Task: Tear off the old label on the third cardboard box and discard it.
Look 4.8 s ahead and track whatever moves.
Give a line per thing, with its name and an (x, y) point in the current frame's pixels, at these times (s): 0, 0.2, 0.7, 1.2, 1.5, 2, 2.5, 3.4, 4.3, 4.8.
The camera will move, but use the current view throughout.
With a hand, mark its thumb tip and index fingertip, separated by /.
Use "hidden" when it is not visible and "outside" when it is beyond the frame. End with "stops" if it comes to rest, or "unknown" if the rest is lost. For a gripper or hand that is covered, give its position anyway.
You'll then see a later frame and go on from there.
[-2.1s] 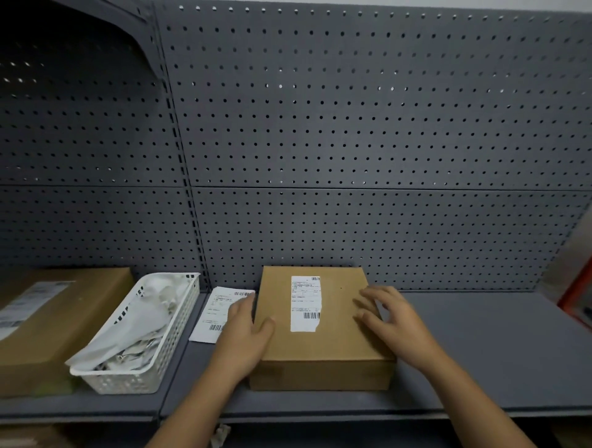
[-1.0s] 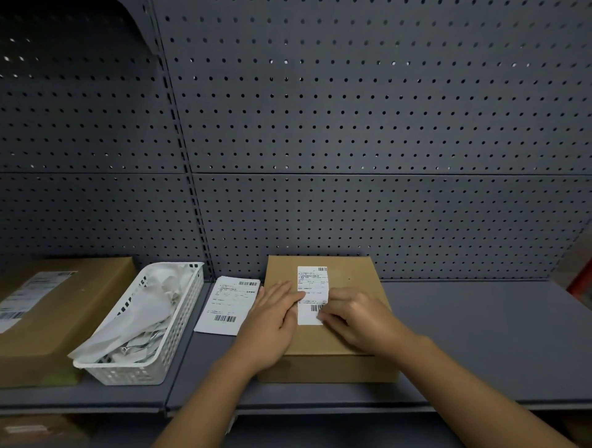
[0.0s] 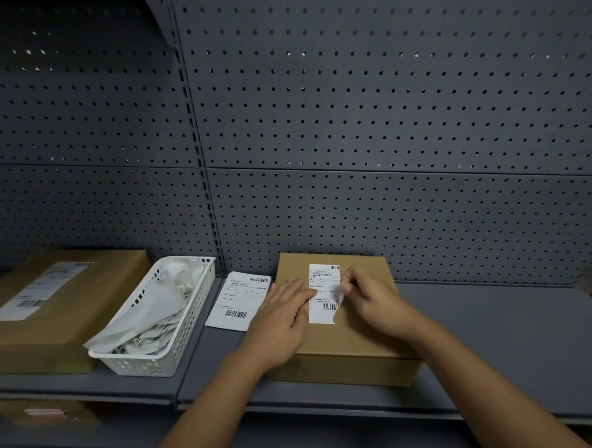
right hand: (347, 287)/(344, 293) (351, 281)/(342, 287) (340, 291)/(340, 296) (338, 298)/(336, 293) (335, 303)/(331, 298) (335, 300)/(341, 305) (336, 301)/(333, 301) (333, 298)/(339, 302) (338, 287)/(335, 289) (363, 233)/(363, 241)

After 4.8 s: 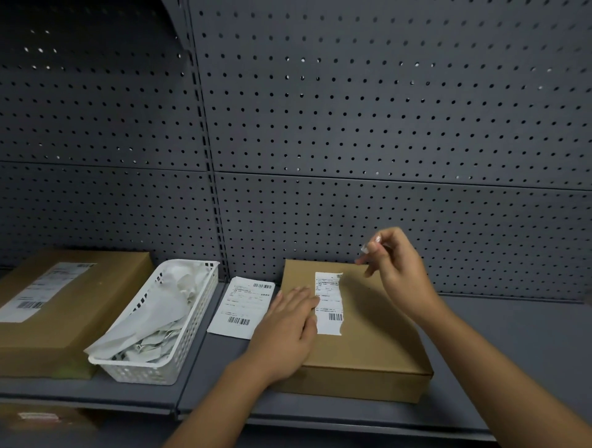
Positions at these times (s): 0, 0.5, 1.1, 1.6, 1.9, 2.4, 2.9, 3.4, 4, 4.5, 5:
old torn white shipping label: (328, 303) (328, 303) (328, 303) (328, 303) (328, 303) (328, 304) (330, 302) (330, 306) (332, 308) (336, 321) (338, 282)
left hand: (310, 310)/(318, 291) (312, 310)/(320, 291) (312, 310)/(320, 289) (312, 310)/(320, 289) (313, 310)/(320, 288) (311, 308)/(303, 278) (309, 308)/(305, 279) (308, 306)/(303, 279) (309, 308)/(305, 279) (311, 308)/(307, 279) (312, 308)/(311, 284)
right hand: (374, 243)/(373, 251) (370, 267)/(372, 270) (338, 271)/(346, 276) (342, 270)/(348, 279) (343, 267)/(347, 276) (348, 274)/(344, 277) (336, 270)/(338, 273) (333, 281)/(339, 280) (329, 294)/(331, 266) (354, 306)/(351, 310) (364, 278)/(358, 283)

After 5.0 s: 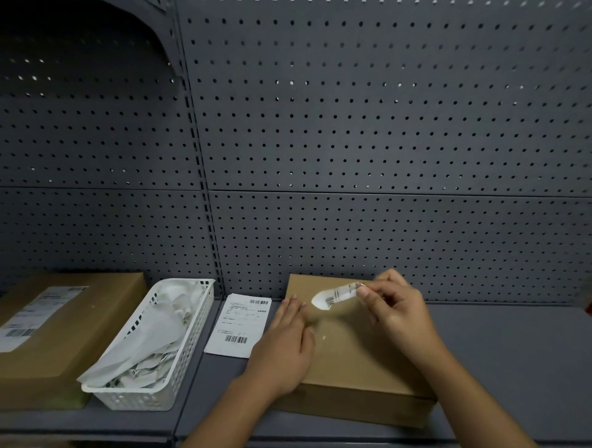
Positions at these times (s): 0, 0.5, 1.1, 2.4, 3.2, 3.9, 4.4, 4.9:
old torn white shipping label: (335, 296) (329, 284) (340, 289) (327, 297) (297, 299) (167, 310) (154, 337) hidden
left hand: (310, 323)/(308, 298) (306, 296)/(309, 273) (344, 304)/(341, 290) (332, 309)/(323, 300) (297, 303)/(291, 291) (165, 300)/(174, 301) (154, 328)/(160, 319) (146, 339)/(149, 328)
right hand: (360, 291)/(355, 296) (356, 291)/(345, 289) (345, 290)/(348, 288) (335, 290)/(343, 290) (332, 294)/(329, 292) (291, 277)/(282, 287) (275, 278)/(268, 287) (285, 283)/(279, 295)

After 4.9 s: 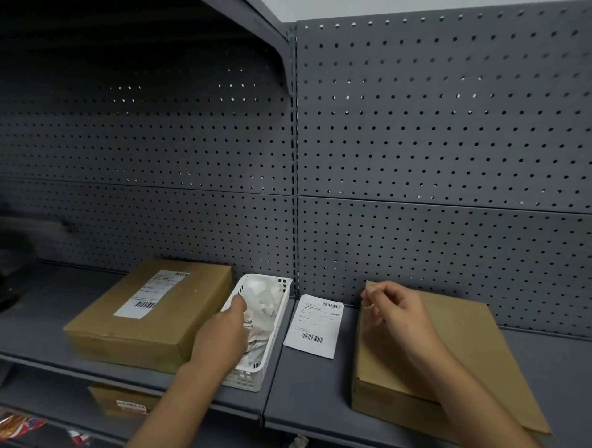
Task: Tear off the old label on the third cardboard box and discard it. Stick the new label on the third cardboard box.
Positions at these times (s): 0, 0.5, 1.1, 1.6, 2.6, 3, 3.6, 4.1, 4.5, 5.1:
new white shipping label: (314, 326) (314, 326) (314, 326) (322, 321) (408, 283) (433, 286) (455, 270) (457, 268) (468, 264) (481, 277)
left hand: (240, 325)/(243, 315) (240, 302)/(242, 306) (321, 320)/(330, 301) (340, 352)/(326, 346) (392, 298)/(396, 299) (431, 316)/(436, 310) (443, 303)/(453, 284) (444, 295)/(448, 273) (451, 297)/(459, 275) (461, 307)/(468, 283)
right hand: (371, 289)/(364, 300) (380, 292)/(374, 303) (417, 302)/(409, 312) (438, 322)/(431, 327) (448, 318)/(436, 308) (448, 323)/(438, 303) (457, 311)/(450, 282) (459, 300)/(449, 270) (461, 306)/(457, 275) (469, 305)/(463, 283)

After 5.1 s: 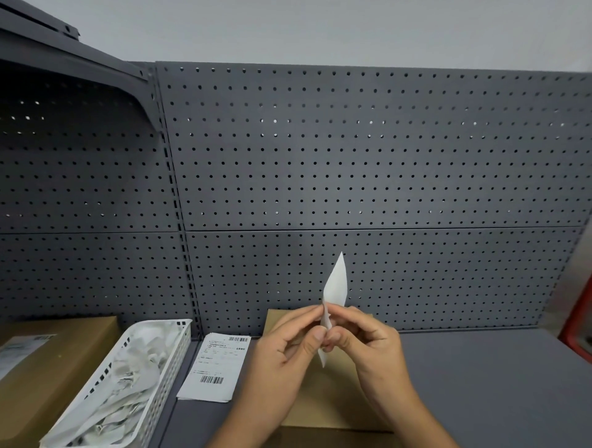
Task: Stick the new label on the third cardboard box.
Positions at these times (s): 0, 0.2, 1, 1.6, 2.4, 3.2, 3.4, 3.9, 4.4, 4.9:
new white shipping label: (330, 300) (333, 306) (339, 322) (334, 325) (332, 326) (331, 329) (331, 320) (336, 324) (328, 323) (321, 330)
translucent label backing paper: (337, 285) (339, 288) (345, 303) (339, 306) (332, 309) (335, 312) (333, 309) (347, 306) (340, 305) (331, 323)
left hand: (320, 330)/(326, 306) (322, 331)/(329, 309) (326, 341)/(330, 318) (325, 346)/(327, 321) (325, 353)/(326, 326) (323, 346)/(331, 326) (322, 348)/(331, 327) (316, 339)/(331, 323) (303, 329)/(315, 332) (302, 327)/(314, 330)
right hand: (326, 328)/(325, 306) (333, 332)/(328, 308) (340, 339)/(331, 317) (341, 337)/(330, 322) (342, 349)/(326, 327) (332, 339)/(332, 341) (329, 341)/(328, 345) (326, 335)/(328, 344) (331, 329)/(335, 339) (324, 325)/(326, 336)

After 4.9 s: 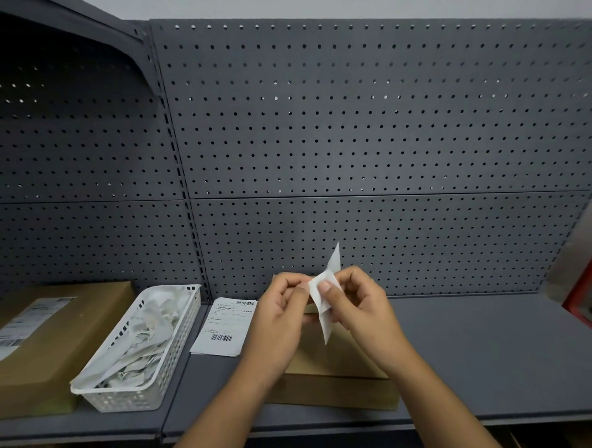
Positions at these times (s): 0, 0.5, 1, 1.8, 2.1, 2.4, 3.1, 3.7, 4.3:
new white shipping label: (321, 285) (315, 288) (306, 283) (307, 285) (308, 287) (306, 275) (189, 274) (39, 322) outside
translucent label backing paper: (330, 280) (336, 274) (348, 283) (358, 288) (368, 290) (394, 277) (353, 276) (207, 258) (117, 347)
left hand: (303, 284)/(314, 287) (312, 288)/(314, 292) (280, 276)/(305, 277) (306, 296)/(302, 285) (296, 294)/(294, 288) (283, 286)/(280, 280) (183, 292)/(182, 288) (40, 332)/(43, 324) outside
right hand: (323, 281)/(326, 292) (328, 286)/(336, 298) (355, 281)/(362, 292) (377, 274)/(371, 278) (382, 275)/(381, 274) (425, 273)/(431, 270) (370, 276)/(365, 281) (216, 285)/(211, 267) (117, 348)/(143, 353)

